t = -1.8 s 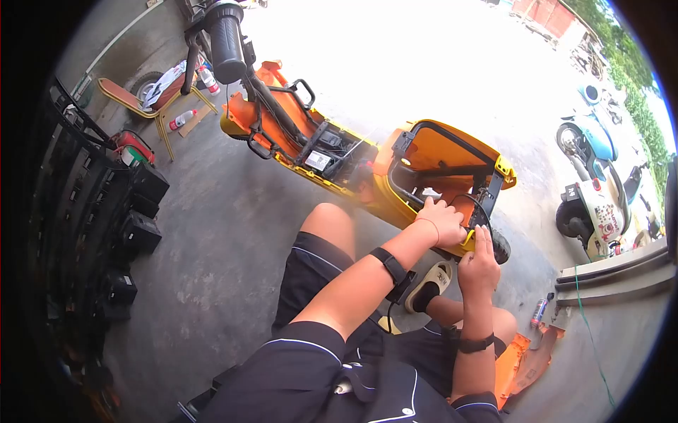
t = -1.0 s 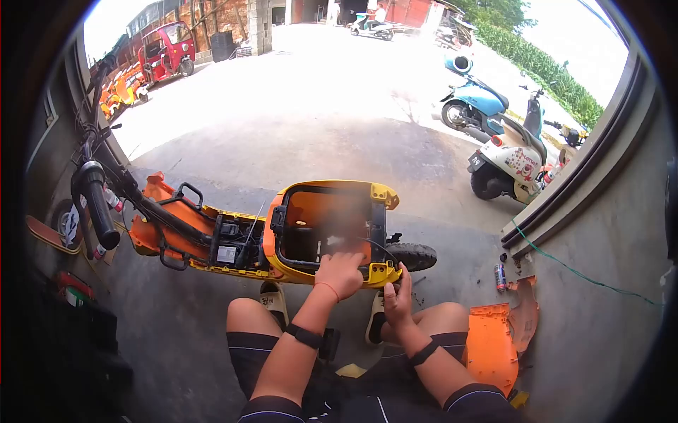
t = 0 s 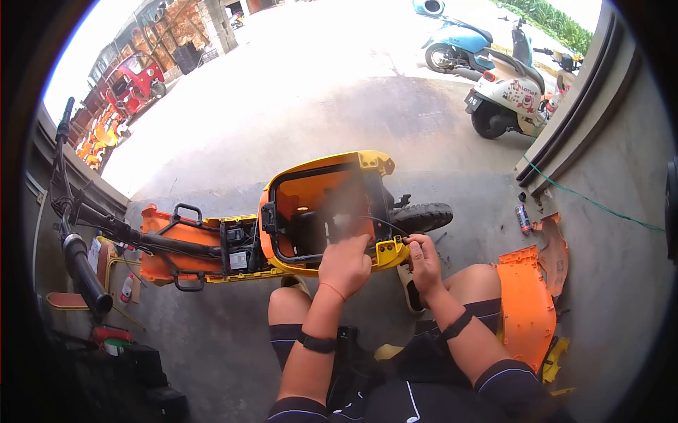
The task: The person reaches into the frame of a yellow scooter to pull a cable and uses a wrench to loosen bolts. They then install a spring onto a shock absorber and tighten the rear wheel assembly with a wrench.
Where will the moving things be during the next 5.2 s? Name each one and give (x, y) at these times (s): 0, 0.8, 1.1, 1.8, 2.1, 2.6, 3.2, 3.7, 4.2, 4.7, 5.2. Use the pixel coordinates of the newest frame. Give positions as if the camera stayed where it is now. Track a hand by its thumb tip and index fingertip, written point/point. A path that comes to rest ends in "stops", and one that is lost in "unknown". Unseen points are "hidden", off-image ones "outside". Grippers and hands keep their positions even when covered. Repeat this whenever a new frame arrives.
black cable: (377, 220) (371, 214) (366, 196) (377, 199) (373, 213) stops
small metal wrench: hidden (411, 214) (409, 199) (431, 214) (430, 226) (424, 226) (417, 225) (423, 229) (414, 228) (413, 227) (423, 231)
left hand: (364, 254)/(367, 240) (364, 253)/(367, 236) (361, 253)/(367, 237) (362, 251)/(368, 233) (375, 246)/(369, 234) (384, 252)/(371, 246) (380, 264)/(375, 257) (379, 274)/(372, 268) (380, 277)/(370, 272) (376, 281)/(369, 271) (376, 282)/(368, 272)
right hand: (410, 246)/(408, 241) (391, 210)/(395, 202) (394, 195)/(398, 189) (426, 207)/(432, 196) (425, 222)/(426, 220) (435, 198)/(425, 204) (441, 194)/(430, 210) (431, 208)/(425, 221) (419, 212)/(415, 219) (427, 201)/(423, 215) (425, 213)/(425, 224)

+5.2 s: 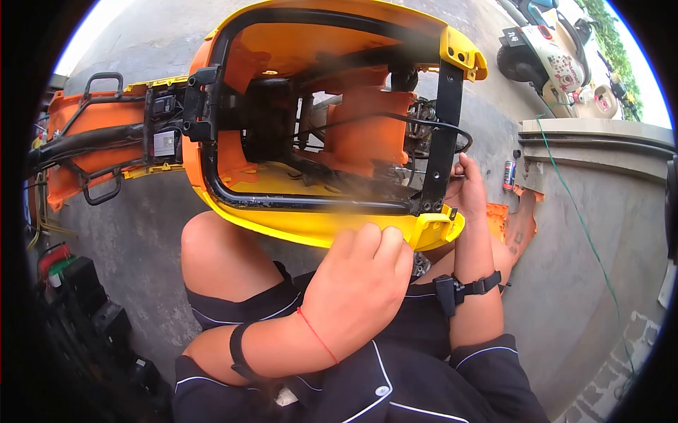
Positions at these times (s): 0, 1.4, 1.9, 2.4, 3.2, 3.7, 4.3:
small metal wrench: (453, 178) (452, 184) (449, 179) (449, 176) (445, 176) (449, 175) (436, 169)
left hand: (394, 276)/(388, 257) (392, 275)/(393, 250) (394, 274)/(396, 244) (393, 274)/(397, 244) (398, 265)/(398, 239) (401, 247)/(394, 232) (387, 240)/(385, 223)
right hand: (464, 154)/(461, 171) (477, 154)/(461, 172) (473, 155)/(465, 167) (470, 151)/(463, 167) (466, 153)/(460, 167) (473, 146)/(465, 163) (460, 142)/(456, 156)

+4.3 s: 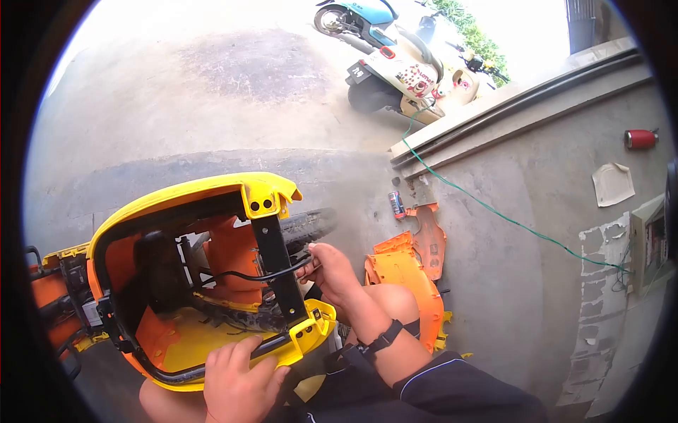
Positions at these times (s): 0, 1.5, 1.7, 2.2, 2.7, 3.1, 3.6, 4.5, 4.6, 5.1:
small metal wrench: (304, 277) (296, 280) (296, 289) (295, 287) (295, 279) (286, 281) (297, 277) (301, 274) (300, 275) (284, 284)
right hand: (314, 243)/(316, 257) (313, 243)/(301, 251) (321, 250)/(321, 270) (331, 243)/(326, 267) (318, 235)/(319, 253) (306, 240)/(293, 249) (313, 233)/(305, 243) (328, 230)/(308, 230) (326, 231)/(310, 233) (304, 245)/(285, 253)

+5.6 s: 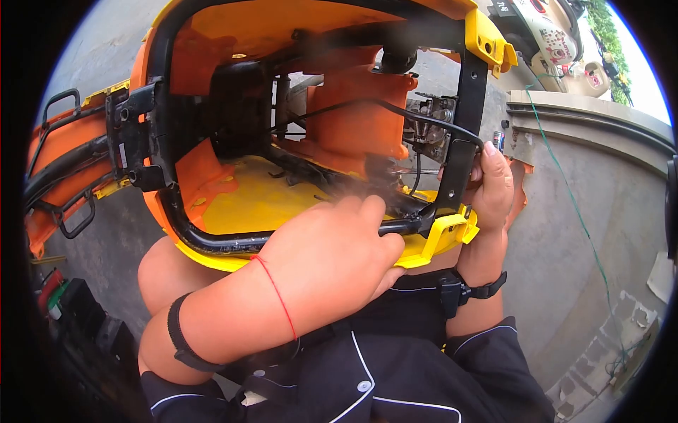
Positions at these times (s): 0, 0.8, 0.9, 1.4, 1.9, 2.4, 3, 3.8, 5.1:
small metal wrench: (426, 171) (424, 161) (424, 161) (418, 160) (410, 160) (426, 164) (417, 162) stops
left hand: (389, 275)/(373, 254) (392, 276)/(373, 256) (391, 275)/(373, 256) (388, 275)/(371, 257) (387, 274)/(371, 256) (385, 271)/(368, 256) (437, 297)/(419, 249) (370, 270)/(360, 228) (371, 267)/(353, 228)
right hand: (494, 146)/(478, 172) (473, 130)/(454, 127) (470, 129)/(451, 124) (459, 124)/(451, 129) (452, 109)/(444, 116) (470, 135)/(466, 154) (475, 140)/(447, 144) (461, 131)/(460, 146) (452, 117)/(441, 123)

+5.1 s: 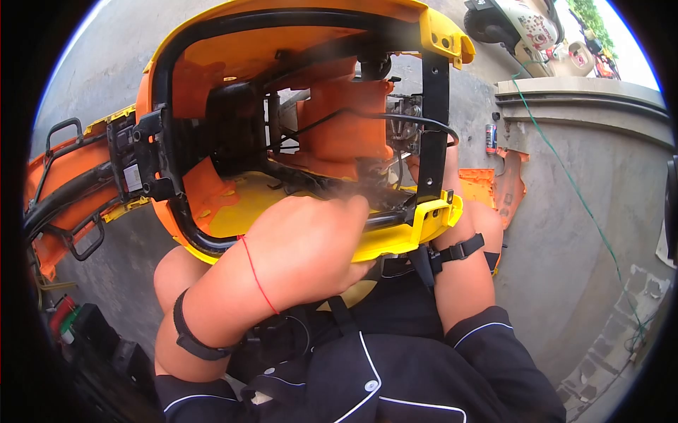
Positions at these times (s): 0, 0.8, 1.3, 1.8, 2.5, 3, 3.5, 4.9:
right hand: (432, 114)/(422, 120) (450, 121)/(450, 138) (440, 120)/(436, 140) (451, 117)/(444, 133) (446, 115)/(440, 131) (447, 110)/(431, 107) (431, 119)/(428, 134) (455, 115)/(443, 131)

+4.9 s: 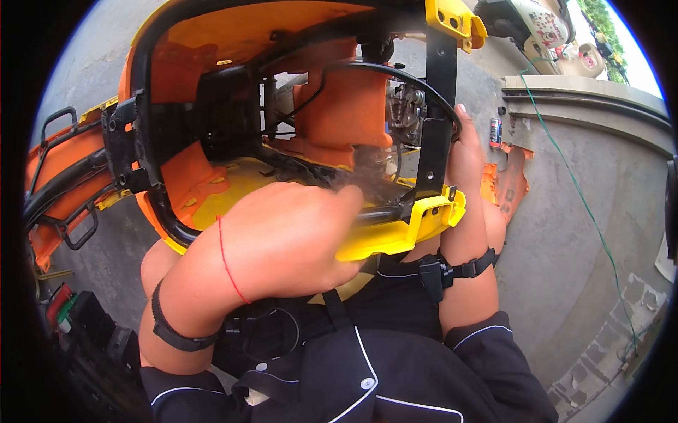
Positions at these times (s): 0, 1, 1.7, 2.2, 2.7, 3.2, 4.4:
small metal wrench: (406, 151) (419, 150) (403, 150) (403, 150) (392, 150) (407, 152) (401, 148)
right hand: (461, 105)/(447, 122) (490, 117)/(476, 137) (446, 110)/(427, 102) (444, 112)/(424, 107) (413, 114)/(400, 101) (470, 109)/(440, 113) (445, 111)/(432, 102)

